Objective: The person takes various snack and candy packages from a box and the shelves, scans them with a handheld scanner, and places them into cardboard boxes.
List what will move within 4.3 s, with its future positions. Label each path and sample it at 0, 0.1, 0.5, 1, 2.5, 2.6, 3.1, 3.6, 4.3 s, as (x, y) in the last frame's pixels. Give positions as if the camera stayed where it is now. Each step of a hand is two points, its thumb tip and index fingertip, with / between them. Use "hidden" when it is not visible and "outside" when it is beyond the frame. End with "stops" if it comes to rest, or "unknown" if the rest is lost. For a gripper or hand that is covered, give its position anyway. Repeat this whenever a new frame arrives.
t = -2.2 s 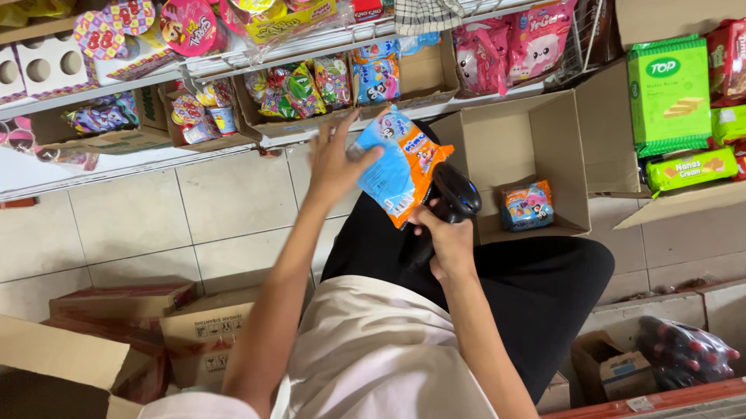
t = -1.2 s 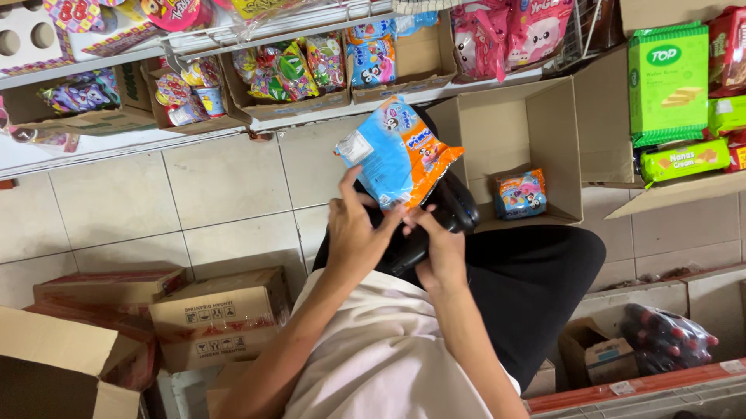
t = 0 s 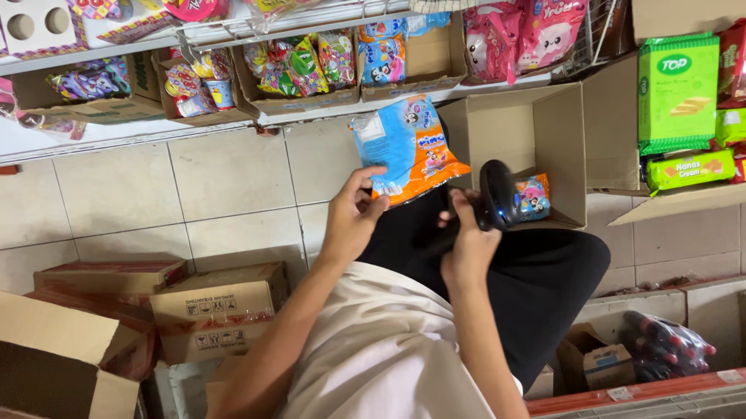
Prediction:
black handheld barcode scanner: (497, 198) (497, 191) (443, 226) (437, 149) (480, 173) (479, 170) (502, 158) (532, 152) (562, 116)
blue and orange Pino snack pack: (406, 149) (405, 148) (410, 143) (401, 159) (417, 167) (420, 166) (423, 135) (444, 160) (404, 75)
left hand: (388, 197)/(384, 171) (386, 196)/(382, 169) (402, 195)/(409, 161) (379, 205)/(387, 190) (375, 203)/(384, 167) (385, 199)/(389, 144) (395, 126)/(423, 116) (404, 103)/(445, 125) (392, 69)/(392, 71)
right hand: (456, 197)/(464, 194) (459, 198)/(462, 195) (420, 249)/(422, 245) (406, 172)/(429, 157) (450, 186)/(454, 175) (446, 184)/(452, 176) (451, 177)/(461, 151) (492, 165)/(508, 158) (535, 113)/(537, 116)

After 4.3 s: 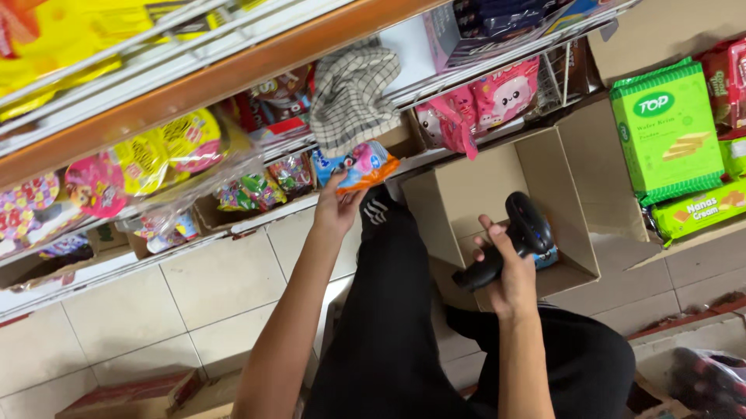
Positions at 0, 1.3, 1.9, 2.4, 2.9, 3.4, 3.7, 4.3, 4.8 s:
black handheld barcode scanner: (525, 229) (598, 259) (584, 237) (590, 222) (602, 248) (513, 336) (462, 343) (444, 388) outside
blue and orange Pino snack pack: (361, 166) (380, 137) stops
blue and orange Pino snack pack: (548, 251) (548, 251) (548, 251) (530, 248) (577, 241) (465, 384) (385, 402) (363, 385) (348, 401)
left hand: (343, 174)/(346, 171) (515, 205)/(505, 205) (507, 261)/(503, 243) (499, 258)/(493, 249) (532, 251)/(526, 225) (414, 410)/(464, 407) outside/(350, 408) (326, 351)/(331, 299) outside/(323, 383)
right hand: (492, 230)/(498, 227) (581, 271)/(598, 265) (577, 260)/(595, 254) (580, 247)/(616, 227) (587, 243)/(579, 243) (495, 349)/(474, 331) (425, 375)/(422, 340) (396, 398)/(410, 380) outside/(394, 410)

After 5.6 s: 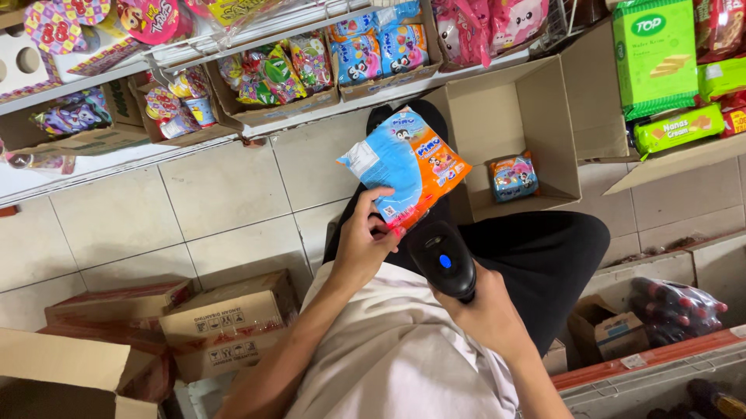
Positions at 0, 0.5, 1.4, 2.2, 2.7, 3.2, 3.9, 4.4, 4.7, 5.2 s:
black handheld barcode scanner: (443, 258) (435, 257) (441, 240) (440, 227) (446, 248) (433, 251) (489, 158) (476, 149) (490, 136) (470, 145)
blue and orange Pino snack pack: (404, 166) (407, 166) (412, 161) (418, 149) (415, 154) (414, 153) (409, 175) (407, 187) (401, 164) (391, 139)
left hand: (404, 232)/(392, 193) (402, 231)/(395, 190) (408, 221)/(400, 181) (399, 208)/(398, 168) (399, 213)/(398, 169) (402, 213)/(396, 169) (394, 238)/(397, 195) (364, 182)/(333, 143) (364, 115)/(386, 113) (383, 90)/(417, 86)
right hand: (435, 289)/(440, 271) (434, 288)/(437, 263) (433, 274)/(440, 256) (428, 262)/(436, 251) (443, 281)/(446, 258) (434, 283)/(437, 265) (493, 141)/(477, 162) (444, 177)/(455, 168) (449, 173)/(460, 157) (455, 147)/(433, 145)

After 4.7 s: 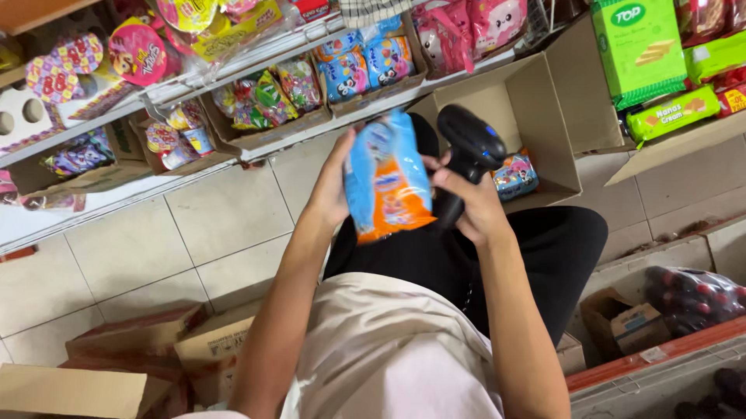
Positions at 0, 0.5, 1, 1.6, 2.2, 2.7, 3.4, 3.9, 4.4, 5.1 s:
black handheld barcode scanner: (469, 142) (452, 152) (476, 112) (521, 100) (584, 141) (560, 166) (570, 153) (570, 123) (424, 161) (463, 165)
blue and orange Pino snack pack: (386, 177) (375, 155) (398, 117) (389, 80) (385, 58) stops
blue and orange Pino snack pack: (515, 176) (515, 176) (515, 176) (515, 176) (515, 176) (515, 176) (519, 160) (533, 106) (394, 216) (398, 210)
left hand: (346, 133)/(370, 128) (364, 107)/(397, 100) (344, 104)/(373, 99) (358, 63)/(351, 62) (490, 82)/(484, 89) (488, 169)/(480, 160) (515, 166)/(506, 161) (525, 136)/(561, 107) (422, 276)/(423, 242) (394, 235)/(389, 196)
right hand: (432, 182)/(443, 165) (436, 156)/(417, 155) (441, 121)/(445, 113) (497, 98)/(493, 103) (573, 152)/(582, 158) (556, 178)/(566, 179) (562, 162)/(573, 166) (600, 108)/(558, 118) (433, 192)/(422, 172) (441, 192)/(443, 182)

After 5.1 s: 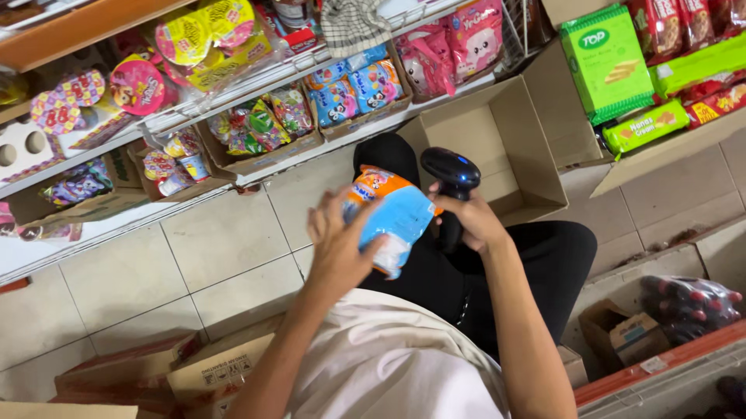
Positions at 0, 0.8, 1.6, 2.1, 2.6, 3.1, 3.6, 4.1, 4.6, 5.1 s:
black handheld barcode scanner: (450, 173) (445, 224) (447, 227) (464, 247) (465, 248) (432, 170) (428, 160) (456, 141) (446, 125) (446, 105)
blue and orange Pino snack pack: (389, 216) (373, 207) (370, 208) (371, 208) (371, 208) (371, 210) (370, 207) (384, 143) (392, 166) (372, 91)
left hand: (386, 239)/(380, 202) (397, 246)/(376, 200) (408, 245)/(412, 249) (415, 253)/(413, 253) (419, 255)/(414, 254) (418, 268)/(418, 262) (343, 217)/(345, 179) (358, 137)/(362, 125) (371, 168)/(384, 157) (370, 114)/(364, 104)
right hand: (431, 199)/(432, 190) (412, 254)/(423, 234) (419, 256)/(428, 241) (472, 275)/(466, 251) (477, 283)/(481, 273) (400, 200)/(413, 189) (404, 192)/(413, 173) (451, 137)/(432, 152) (417, 147)/(419, 142) (421, 110)/(422, 113)

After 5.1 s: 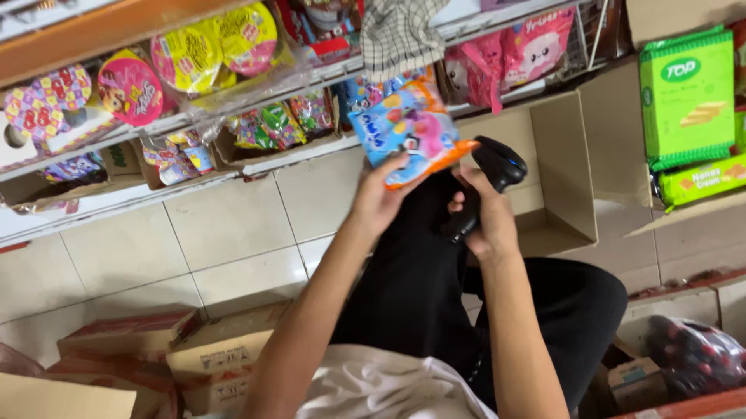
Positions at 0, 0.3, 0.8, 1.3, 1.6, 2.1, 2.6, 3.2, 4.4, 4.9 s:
black handheld barcode scanner: (495, 166) (517, 156) (481, 120) (415, 107) (400, 123) (411, 122) (415, 125) (424, 124) (524, 167) (593, 202)
blue and orange Pino snack pack: (408, 130) (364, 108) (376, 115) (371, 121) (366, 123) (364, 114) (361, 112) (368, 98) stops
left hand: (403, 160)/(397, 139) (366, 122)/(347, 102) (355, 95)/(340, 88) (362, 101)/(336, 96) (366, 113)/(343, 102) (387, 146)/(380, 114) (395, 146)/(388, 110) (406, 134)/(403, 127) (532, 172)/(526, 142) (464, 208)/(443, 205)
right hand: (465, 170)/(464, 168) (498, 159)/(495, 160) (469, 137)/(467, 139) (420, 131)/(423, 105) (410, 141)/(411, 119) (422, 145)/(423, 123) (429, 146)/(429, 130) (431, 148)/(435, 127) (510, 195)/(524, 176) (583, 220)/(591, 211)

